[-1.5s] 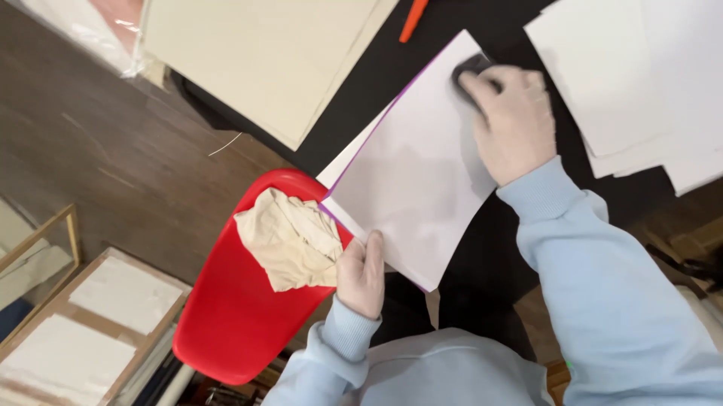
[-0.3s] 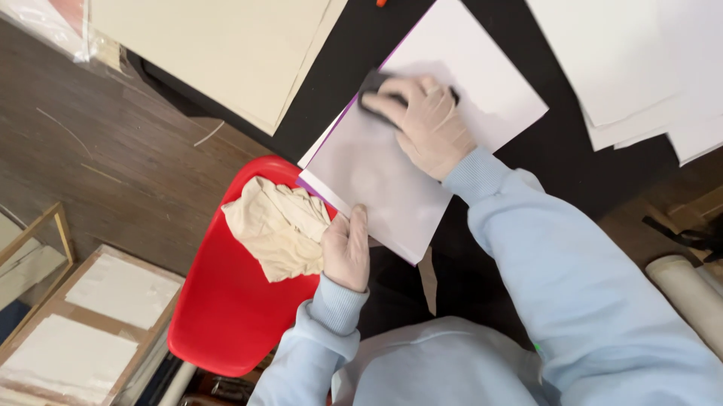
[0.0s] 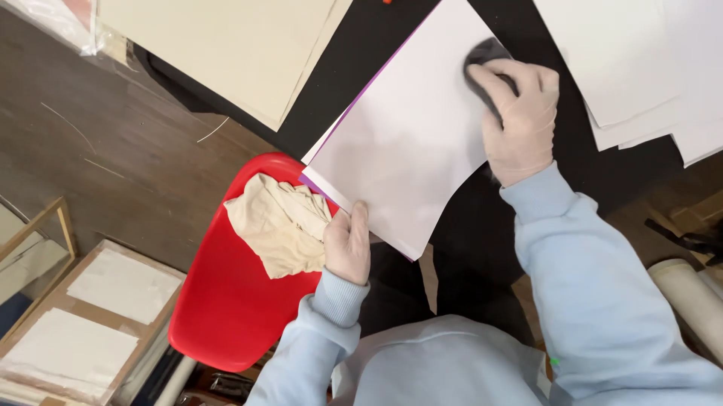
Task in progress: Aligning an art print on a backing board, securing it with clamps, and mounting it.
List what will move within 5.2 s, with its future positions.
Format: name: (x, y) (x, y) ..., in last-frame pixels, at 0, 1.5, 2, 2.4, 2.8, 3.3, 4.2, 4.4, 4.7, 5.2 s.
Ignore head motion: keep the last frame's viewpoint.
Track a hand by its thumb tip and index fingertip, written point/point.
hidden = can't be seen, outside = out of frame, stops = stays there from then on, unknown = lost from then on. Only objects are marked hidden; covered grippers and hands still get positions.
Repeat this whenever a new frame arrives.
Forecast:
dark gray cloth: (489, 68) (465, 104) (465, 104) (466, 71) (420, 67) (348, 147) (401, 192) (415, 210) (492, 163) (490, 177)
white paper sheet: (412, 133) (410, 133) (414, 127) (410, 124) (414, 121) (420, 116) (419, 110) (418, 114) (408, 120) (414, 125)
purple art print: (364, 90) (392, 71) (396, 69) (511, 65) stops
left hand: (360, 207)/(365, 229) (354, 201)/(348, 198) (348, 194)/(345, 201) (347, 196)/(346, 203) (348, 194)/(348, 200) (350, 193)/(350, 195) (345, 186)/(340, 185) (343, 187)/(341, 189) stops
right hand: (484, 116)/(463, 83) (467, 136)/(450, 103) (470, 137)/(452, 106) (465, 100)/(453, 67) (430, 105)/(405, 68) (357, 179)/(330, 158) (409, 207)/(381, 196) (431, 214)/(405, 201) (497, 155)/(530, 84) (491, 173)/(533, 100)

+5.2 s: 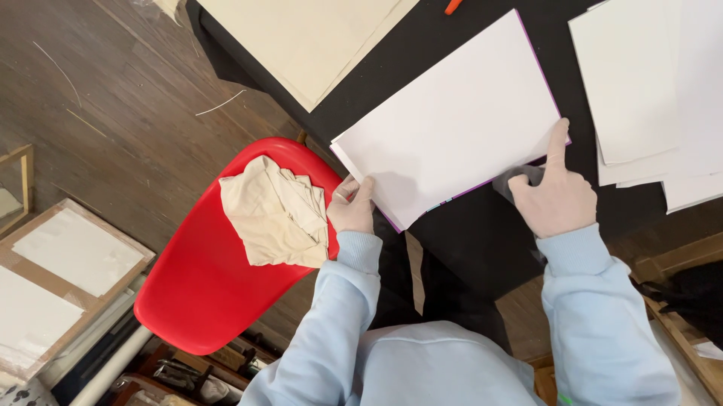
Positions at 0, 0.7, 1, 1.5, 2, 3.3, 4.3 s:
dark gray cloth: (520, 183) (516, 129) (460, 157) (417, 207) (462, 89) (348, 165) (490, 253)
white paper sheet: (454, 124) (460, 124) (463, 118) (458, 124) (453, 127) (461, 115) (476, 125)
left hand: (367, 179)/(363, 180) (372, 179)/(370, 181) (375, 177)/(373, 181) (372, 181)/(371, 183) (374, 181)/(371, 184) (408, 155)/(432, 130) (421, 149)/(394, 99)
right hand: (522, 179)/(572, 117) (504, 150)/(507, 128) (455, 180)/(435, 157) (420, 228)/(400, 218) (455, 123)/(447, 86) (352, 194)/(337, 182) (492, 265)/(486, 247)

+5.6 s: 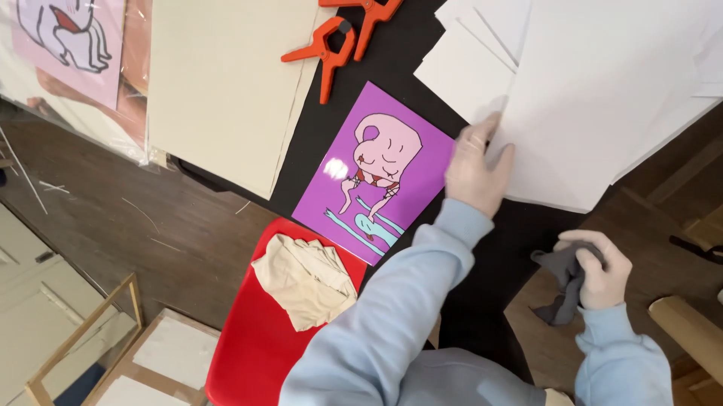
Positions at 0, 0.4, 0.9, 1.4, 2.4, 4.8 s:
dark gray cloth: (563, 276) (543, 266) (563, 260) (540, 272) (506, 211) (432, 248)
white paper sheet: (576, 101) (585, 147) stops
large cream paper sheets: (226, 85) (226, 85) (226, 85) (226, 85) (226, 85) (302, 283)
stack of small white boards: (469, 68) (478, 43) (449, 66) (512, 84) (599, 74) (599, 74)
left hand: (509, 147)/(496, 115) (452, 77)/(504, 31) (371, 56)/(398, 7) (447, 79)/(492, 18) (358, 22)/outside (193, 320)/(204, 310)
right hand: (583, 253)/(567, 235) (555, 239)/(538, 233) (577, 207)/(557, 192) (547, 234)/(532, 229) (492, 236)/(506, 212) unknown

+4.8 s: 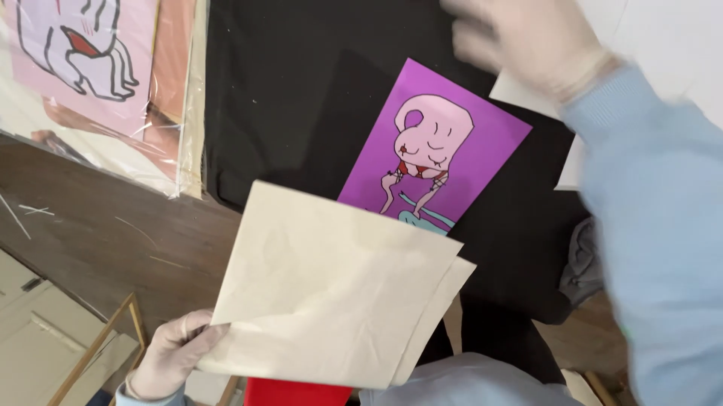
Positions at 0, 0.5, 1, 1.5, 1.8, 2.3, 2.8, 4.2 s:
dark gray cloth: (583, 259) (583, 259) (608, 224) (524, 208) (456, 172) (507, 104) (448, 150) (388, 105)
large cream paper sheets: (333, 288) (282, 225) (429, 139) (445, 131) (447, 123) stops
left hand: (217, 332)/(228, 320) (196, 277)/(203, 262) (346, 161)/(349, 151) (376, 159)/(361, 126) (431, 186)/(418, 145) (445, 192)/(415, 145) (445, 195)/(417, 149) (445, 193)/(413, 144)

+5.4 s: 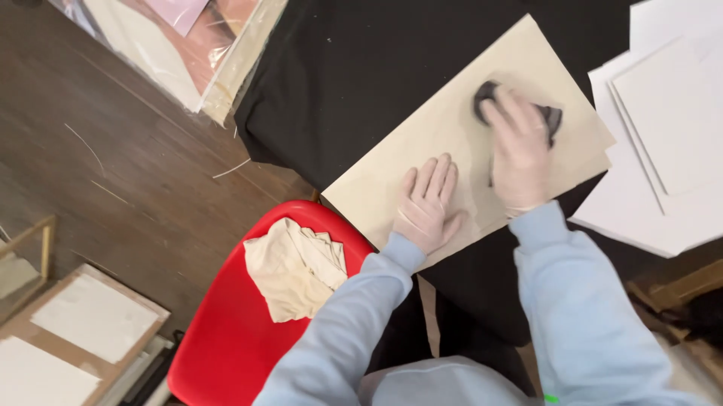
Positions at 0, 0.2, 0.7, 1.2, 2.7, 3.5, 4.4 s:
dark gray cloth: (514, 113) (526, 107) (534, 103) (503, 113) (446, 274) (520, 192) (558, 168)
left hand: (462, 213)/(451, 163) (505, 157)/(505, 126) (548, 137)/(567, 93) (548, 128)/(577, 97) (511, 155)/(561, 119) (447, 184)/(468, 133) (466, 219)/(454, 166)
right hand: (499, 124)/(488, 99) (478, 127)/(472, 92) (492, 129)/(490, 91) (444, 149)/(446, 109) (431, 307)/(420, 300) (492, 212)/(488, 186) (529, 166)/(527, 141)

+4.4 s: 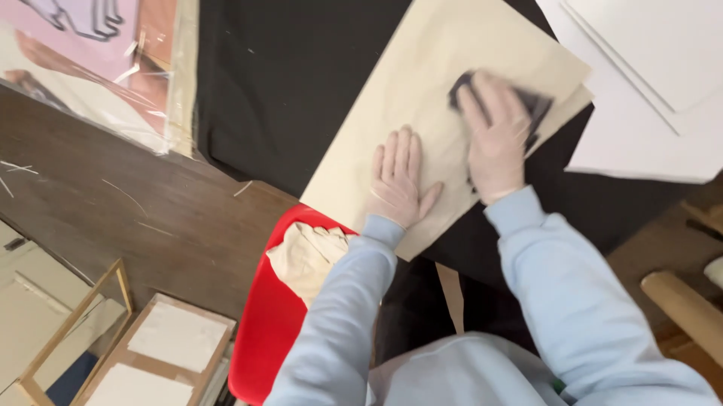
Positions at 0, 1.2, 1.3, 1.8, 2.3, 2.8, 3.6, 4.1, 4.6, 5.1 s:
dark gray cloth: (503, 107) (439, 20) (447, 51) (444, 32) (429, 36) (381, 97) (427, 175) (432, 248) (432, 189) (470, 127)
left hand: (440, 184)/(411, 133) (433, 181)/(407, 129) (429, 180)/(405, 128) (507, 72)/(463, 24) (480, 75)/(483, 44) (484, 93)/(502, 42) (488, 118)/(511, 56) (457, 128)/(474, 72) (390, 161)/(377, 115) (396, 170)/(365, 114)
right hand: (474, 114)/(462, 89) (429, 44)/(405, 28) (428, 76)/(404, 54) (400, 82)/(384, 40) (396, 94)/(376, 43) (352, 143)/(336, 110) (402, 218)/(393, 201) (424, 280)/(400, 271) (425, 206)/(406, 184) (463, 125)/(456, 100)

